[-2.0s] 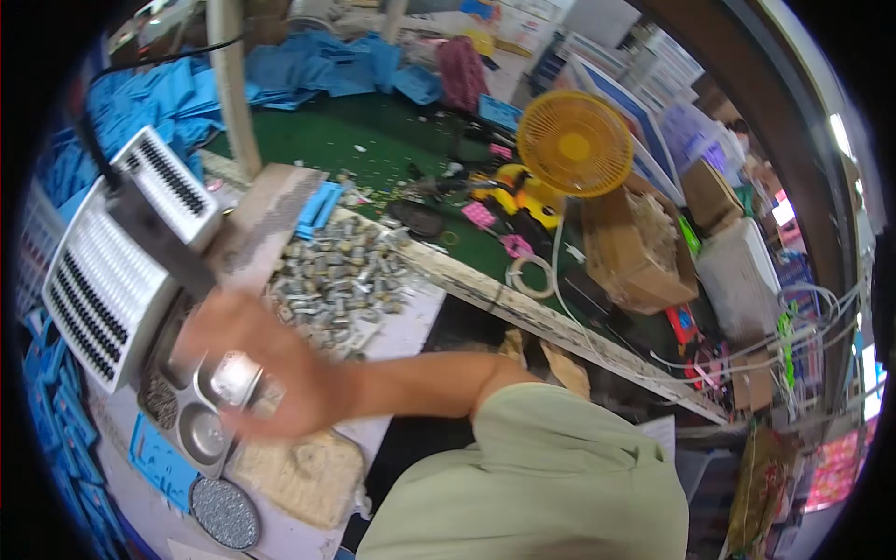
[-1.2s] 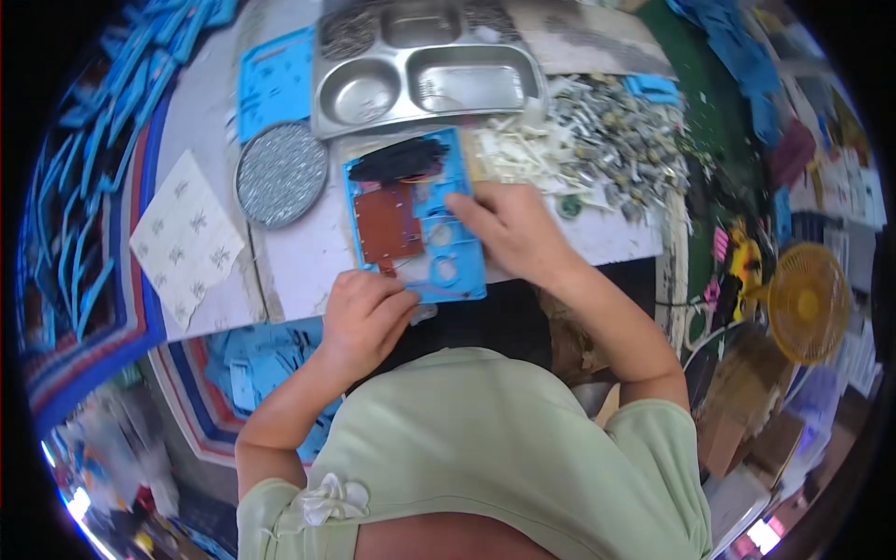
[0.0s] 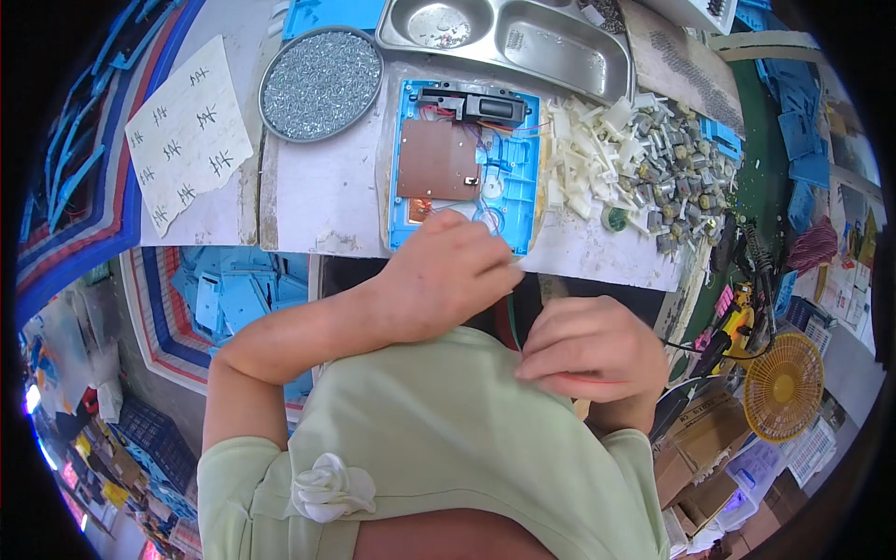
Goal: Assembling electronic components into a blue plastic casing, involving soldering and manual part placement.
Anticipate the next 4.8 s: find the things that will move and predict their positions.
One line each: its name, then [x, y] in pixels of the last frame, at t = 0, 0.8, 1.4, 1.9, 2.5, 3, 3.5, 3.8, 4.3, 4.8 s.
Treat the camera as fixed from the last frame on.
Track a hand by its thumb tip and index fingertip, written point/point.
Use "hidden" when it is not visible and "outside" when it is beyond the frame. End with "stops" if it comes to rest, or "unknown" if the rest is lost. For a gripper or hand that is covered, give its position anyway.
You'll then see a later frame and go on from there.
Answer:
left hand: [485, 292]/[501, 275] [440, 301]/[462, 283] [433, 257]/[445, 238] [438, 253]/[448, 235] stops
right hand: [546, 334]/[538, 311] [481, 217]/[502, 221] [474, 220]/[482, 219] [470, 209]/[469, 193] [474, 211]/[476, 203] [478, 209]/[465, 191] [496, 208]/[480, 196] [502, 203]/[486, 194] [499, 226]/[486, 217] [490, 226]/[473, 207]

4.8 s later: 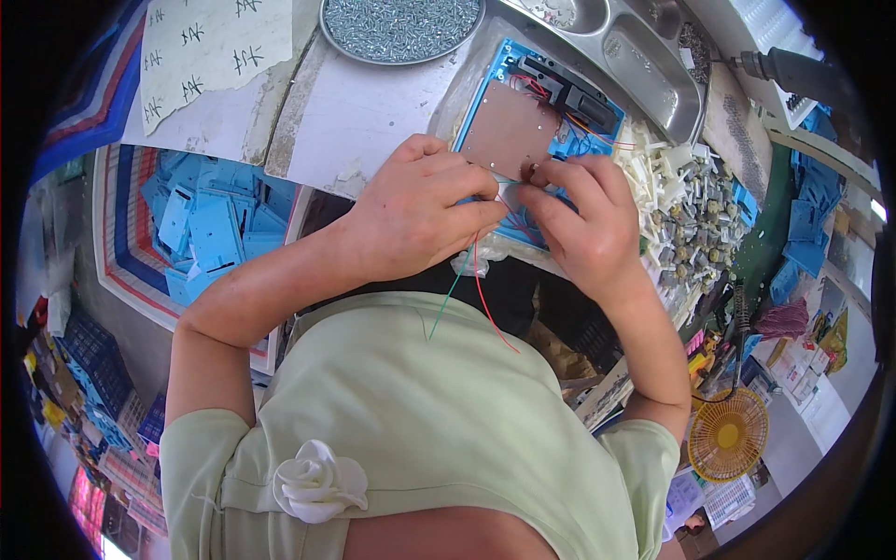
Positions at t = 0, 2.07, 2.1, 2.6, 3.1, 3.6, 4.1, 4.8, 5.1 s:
left hand: [477, 229]/[495, 215] [407, 270]/[404, 257] [403, 269]/[403, 252] [424, 235]/[434, 219] [425, 241]/[430, 226] [413, 229]/[437, 212] [408, 225]/[431, 210] [597, 48]/[608, 43] [633, 46]/[652, 46]
right hand: [537, 215]/[530, 191] [436, 231]/[452, 210] [437, 230]/[453, 209] [792, 113]/[790, 111] unknown

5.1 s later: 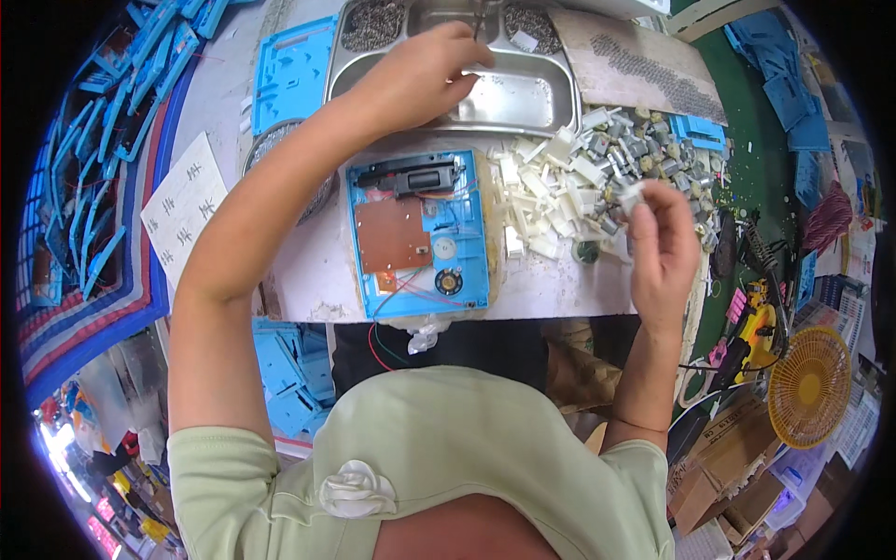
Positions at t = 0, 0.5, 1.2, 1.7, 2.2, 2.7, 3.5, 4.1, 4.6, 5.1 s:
white plastic latch: [633, 196] [455, 304] [536, 321] [487, 255] [460, 249] [463, 245] [454, 247] [463, 249] stops
small metal spring: hidden [443, 300] [508, 323] [463, 247] [443, 248] [443, 245] [441, 246] hidden hidden hidden
small gray motor: hidden hidden hidden hidden hidden hidden hidden [621, 192] [557, 279] [635, 273]
left hand: [464, 79]/[482, 63] [422, 292]/[437, 278] [459, 242]/[466, 229] [422, 243]/[420, 237] [426, 243]/[425, 238] [428, 247]/[424, 242] [424, 246]/[420, 240] [432, 259]/[432, 253] [553, 292]/[533, 270] [604, 63]/[588, 53]
right hand: [632, 212]/[632, 207] [468, 306]/[480, 288] [539, 354]/[527, 304] [514, 270]/[503, 243] [490, 262]/[478, 241] [486, 260]/[477, 236] [479, 267]/[463, 249] [627, 200]/[628, 184] [575, 305]/[577, 274] [626, 293]/[634, 237]

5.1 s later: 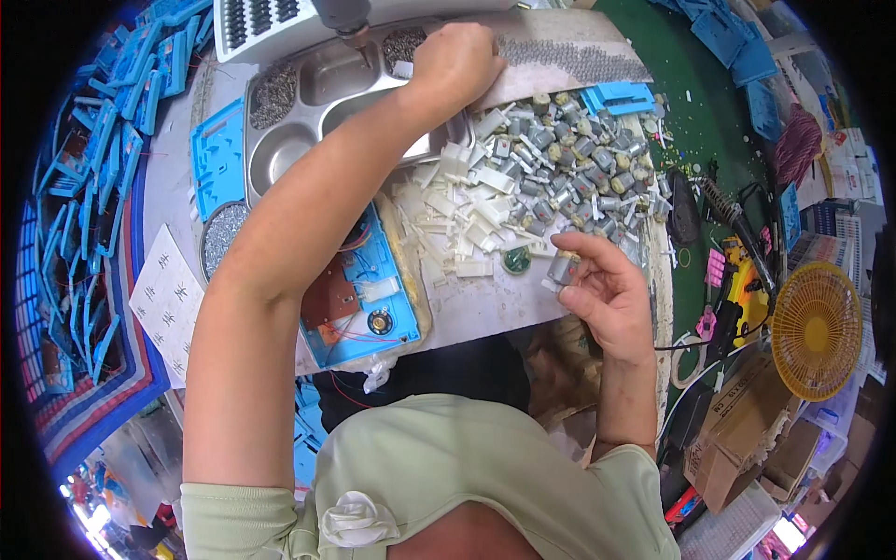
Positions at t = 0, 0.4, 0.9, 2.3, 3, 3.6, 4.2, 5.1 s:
small gray motor: [560, 269] [546, 249] [533, 255] [419, 314] [410, 333] [419, 307] [400, 232] [446, 215]
left hand: [498, 59]/[481, 54] [501, 51]/[499, 51] [491, 55]/[482, 54] [412, 341]/[402, 315] [386, 340]/[379, 331] [356, 275]/[349, 254] [338, 301]/[340, 286] [365, 267]/[366, 262]
right hand: [554, 292]/[552, 231] [555, 273]/[546, 234] [541, 275]/[530, 235] [427, 342]/[403, 289] [415, 341]/[399, 324] [427, 313]/[416, 297] [403, 249]/[402, 221] [438, 238]/[443, 211]

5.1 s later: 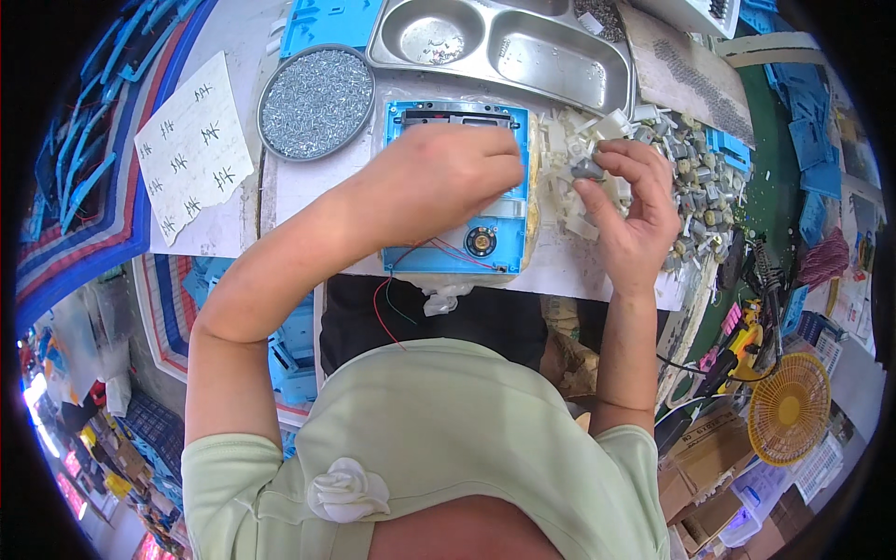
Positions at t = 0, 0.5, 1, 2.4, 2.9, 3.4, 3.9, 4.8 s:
small gray motor: [588, 169] [511, 171] [493, 171] [513, 174] [511, 167] stops
black-handled soldering iron: [770, 277] [770, 277] [770, 277] [770, 277] [770, 277] [770, 277] [773, 328] [605, 229]
left hand: [484, 180]/[491, 175] [425, 196]/[428, 182] [436, 219]/[446, 196] [425, 145]/[419, 126] [491, 165]/[496, 153] [491, 173]/[494, 167] [486, 178]/[491, 168] [483, 183]/[491, 171]
right hand: [573, 186]/[593, 165] [510, 183]/[520, 159] [474, 170]/[472, 153] [509, 173]/[521, 168] [516, 173]/[533, 165] [719, 303]/[730, 303] [775, 363]/[771, 349] [579, 272]/[592, 247]

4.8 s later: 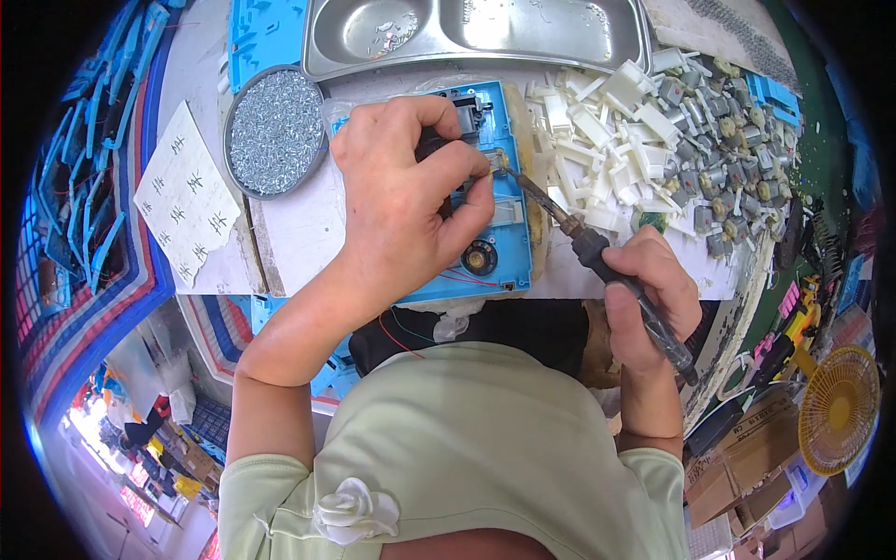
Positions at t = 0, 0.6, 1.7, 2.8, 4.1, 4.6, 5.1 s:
black-handled soldering iron: [605, 266] [611, 270] [624, 250] [614, 243] [606, 263] [633, 243] [622, 240]
left hand: [471, 184]/[475, 170] [471, 184]/[478, 169] [465, 170]/[473, 151] [455, 161]/[468, 158] [442, 188]/[458, 163] [443, 183]/[467, 162] [451, 201]/[472, 176]
right hand: [598, 284]/[612, 253] [611, 287]/[624, 257] [601, 274]/[616, 243] [589, 267]/[604, 241] [611, 268]/[628, 234] [619, 264]/[638, 233] [615, 258]/[636, 225]

